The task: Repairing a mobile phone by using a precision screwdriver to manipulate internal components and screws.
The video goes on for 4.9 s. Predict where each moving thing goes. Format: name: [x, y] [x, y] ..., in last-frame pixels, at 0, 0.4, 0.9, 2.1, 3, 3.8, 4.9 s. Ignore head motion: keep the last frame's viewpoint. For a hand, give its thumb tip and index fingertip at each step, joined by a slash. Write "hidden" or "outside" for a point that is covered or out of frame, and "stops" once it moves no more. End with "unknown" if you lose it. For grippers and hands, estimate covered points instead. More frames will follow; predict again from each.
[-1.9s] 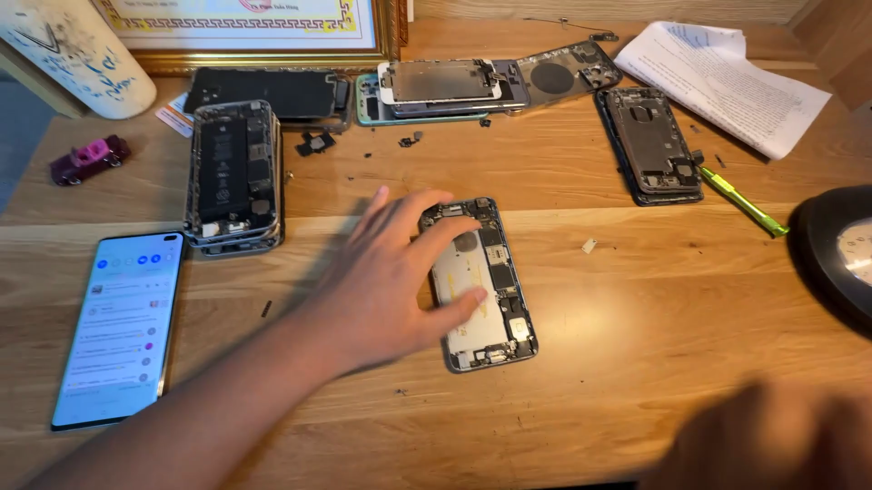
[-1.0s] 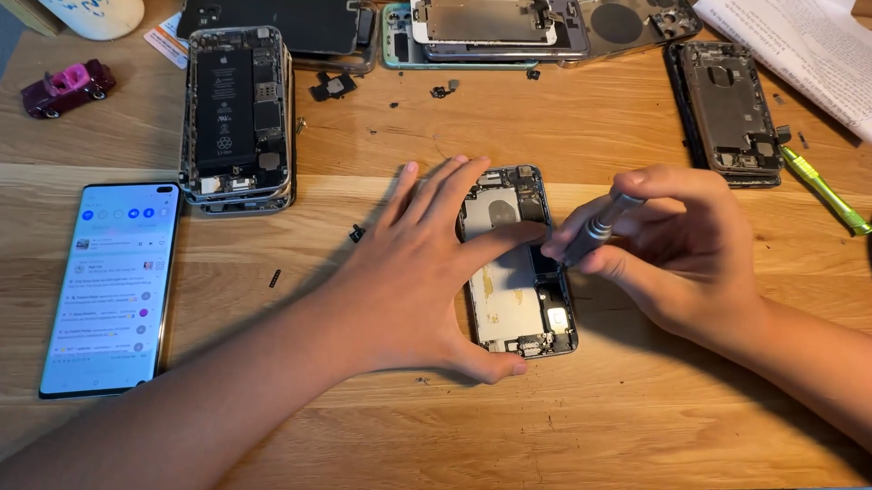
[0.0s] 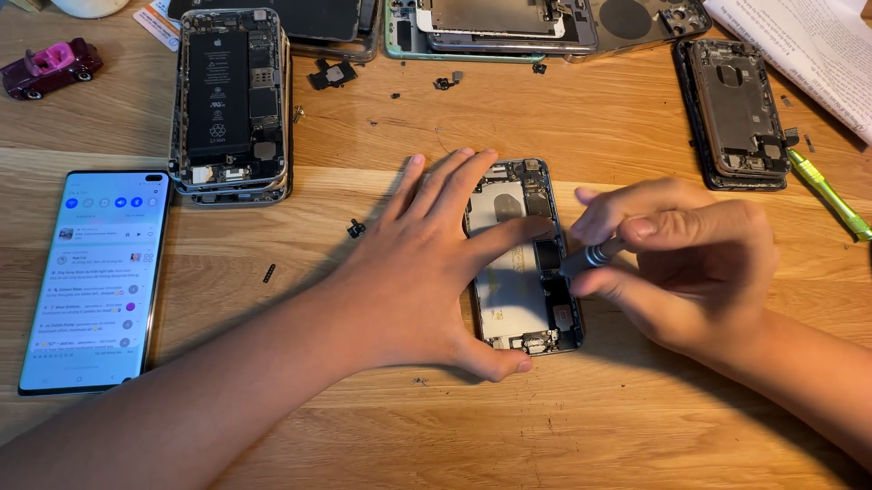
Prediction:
gray precision screwdriver: [595, 256] [593, 249] [595, 252] [617, 207] [588, 284] [591, 282] [587, 273]
left hand: [524, 373]/[556, 221] [524, 371]/[558, 220] [524, 373]/[559, 222] [535, 280]/[531, 260] [508, 253]/[509, 249] [525, 388]/[540, 208] [525, 389]/[540, 207]
right hand: [591, 303]/[642, 230] [600, 270]/[633, 222] [589, 287]/[634, 230] [593, 251]/[664, 157] [582, 326]/[620, 262] [602, 298]/[628, 261] [593, 314]/[619, 245]

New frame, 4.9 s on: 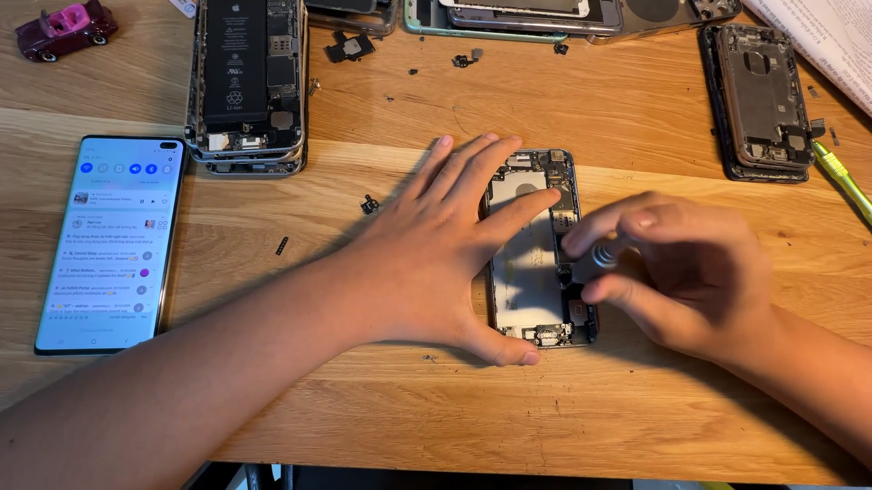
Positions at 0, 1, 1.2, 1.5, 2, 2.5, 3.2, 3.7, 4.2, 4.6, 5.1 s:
gray precision screwdriver: [604, 256] [643, 201] [639, 220] [618, 291] [605, 311] [619, 311] [616, 319] [609, 311] [610, 295] [612, 265] [601, 285]
left hand: [534, 371]/[557, 189] [563, 281]/[551, 268] [541, 264]/[541, 247] [524, 236]/[528, 233] [530, 256]/[543, 202] [541, 376]/[565, 202] [538, 369]/[565, 200] [537, 369]/[564, 201] [541, 370]/[572, 203] [548, 355]/[563, 288] [540, 366]/[554, 302]
right hand: [607, 298]/[640, 227] [625, 235]/[697, 148] [629, 249]/[694, 166] [620, 320]/[661, 256] [611, 354]/[639, 297] [628, 345]/[660, 294] [624, 338]/[658, 304] [626, 342]/[649, 301] [608, 336]/[641, 265] [610, 301]/[650, 208] [604, 325]/[630, 245]

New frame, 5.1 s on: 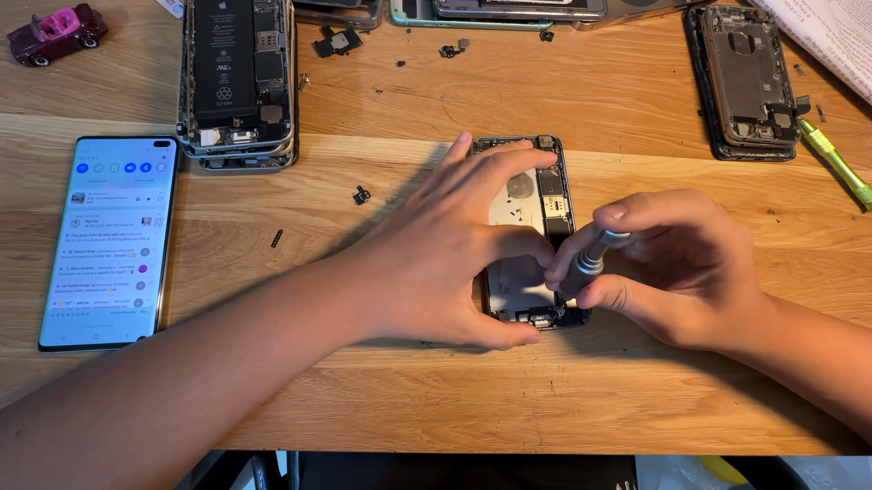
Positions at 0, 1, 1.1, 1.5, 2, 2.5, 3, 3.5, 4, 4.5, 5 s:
gray precision screwdriver: [589, 263] [581, 278] [584, 285] [581, 291] [589, 310] [594, 305] [577, 297] [631, 208] [621, 206] [564, 291] [572, 308]
left hand: [532, 344]/[544, 282] [530, 247]/[540, 165] [532, 254]/[541, 158] [543, 272]/[537, 164] [536, 272]/[536, 163] [541, 273]/[538, 163] [537, 278]/[538, 165] [544, 291]/[548, 254] [521, 239]/[520, 227] [527, 235]/[541, 154] [534, 236]/[539, 155]
right hand: [593, 302]/[615, 221] [586, 316]/[619, 242] [586, 320]/[615, 251] [581, 330]/[610, 260] [605, 320]/[618, 297] [597, 347]/[628, 293] [589, 334]/[600, 275] [599, 256]/[683, 156] [597, 250]/[676, 150] [562, 335]/[592, 266] [571, 366]/[589, 308]

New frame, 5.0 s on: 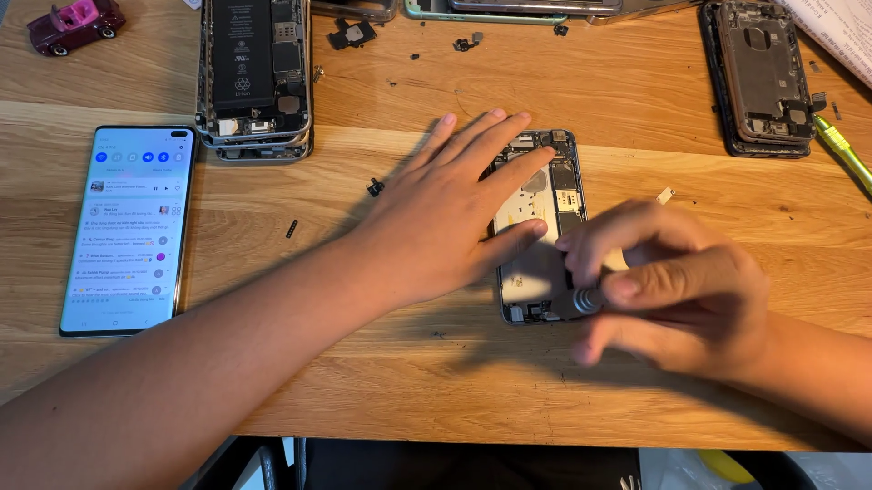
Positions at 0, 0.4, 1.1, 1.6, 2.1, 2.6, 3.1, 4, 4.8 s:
gray precision screwdriver: [586, 299] [589, 298] [583, 307] [585, 300] [601, 242] [639, 168] [590, 268] [588, 303] [584, 309]
left hand: [546, 228]/[552, 149] [546, 229]/[554, 147] [546, 228]/[554, 147] [548, 230]/[552, 147] [536, 229]/[567, 173] [562, 255]/[545, 254] [542, 238]/[558, 181] [546, 260]/[564, 167] [547, 260]/[563, 170]
right hand: [584, 358]/[605, 300] [593, 331]/[622, 284] [606, 319]/[612, 301] [589, 332]/[621, 288] [594, 291]/[640, 192] [616, 205]/[695, 102] [588, 305]/[628, 225] [596, 330]/[624, 292] [594, 323]/[616, 291]

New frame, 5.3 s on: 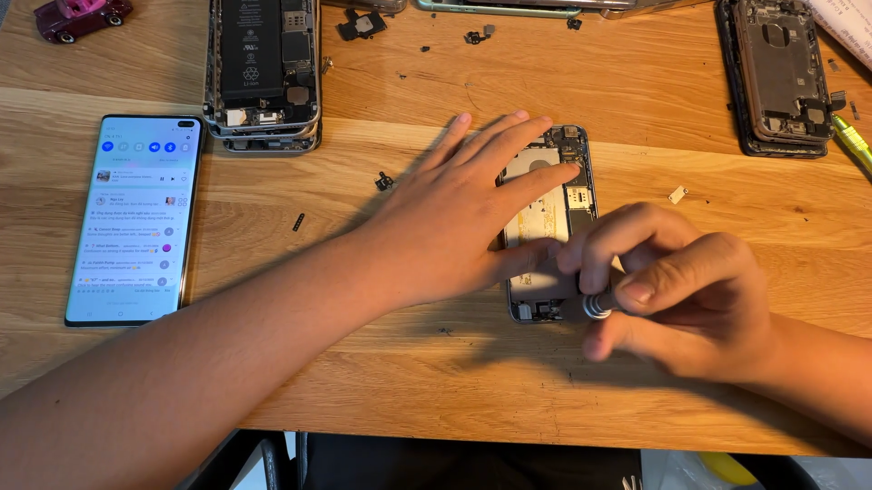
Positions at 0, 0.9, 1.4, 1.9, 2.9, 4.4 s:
gray precision screwdriver: [597, 305] [588, 306] [585, 290] [636, 163] [611, 286] [624, 308]
left hand: [563, 259]/[577, 164] [556, 255]/[579, 165] [552, 255]/[578, 169] [569, 260]/[559, 245] [542, 344]/[583, 184] [536, 351]/[581, 182]
right hand: [602, 335]/[635, 298] [616, 327]/[628, 298] [585, 334]/[607, 266] [614, 206]/[687, 99] [609, 329]/[650, 259] [638, 331]/[665, 298]

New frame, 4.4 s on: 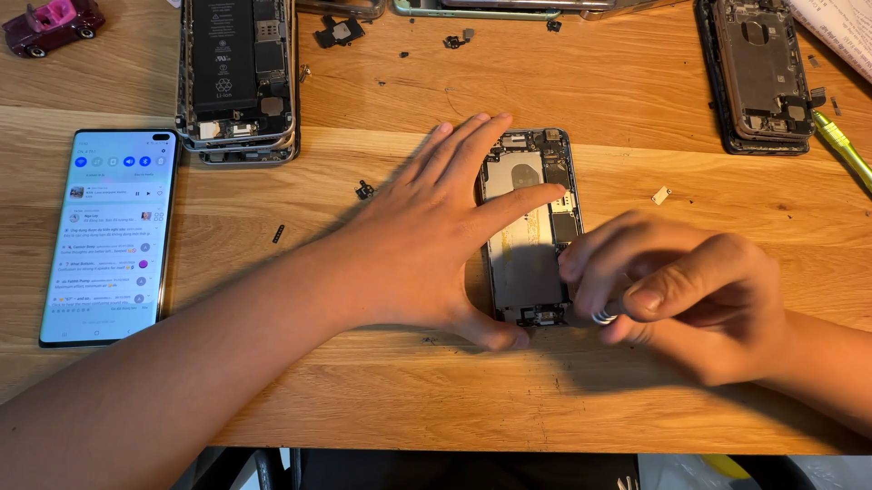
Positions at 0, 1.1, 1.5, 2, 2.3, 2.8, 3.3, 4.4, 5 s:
gray precision screwdriver: [605, 313] [640, 196] [635, 205] [606, 285] [605, 286] [628, 302] [612, 300] [606, 303] [628, 222]
left hand: [523, 356]/[564, 185] [558, 295]/[553, 262] [533, 245]/[531, 229] [521, 239]/[540, 179] [520, 238]/[537, 182] [521, 238]/[537, 184] [520, 242]/[538, 182] [521, 238]/[537, 184] [542, 293]/[560, 242]
right hand: [620, 336]/[644, 304] [618, 238]/[704, 146] [620, 239]/[694, 149] [606, 319]/[641, 254] [605, 324]/[644, 262] [633, 326]/[647, 293] [619, 340]/[653, 285] [636, 311]/[640, 294] [610, 262]/[678, 171]

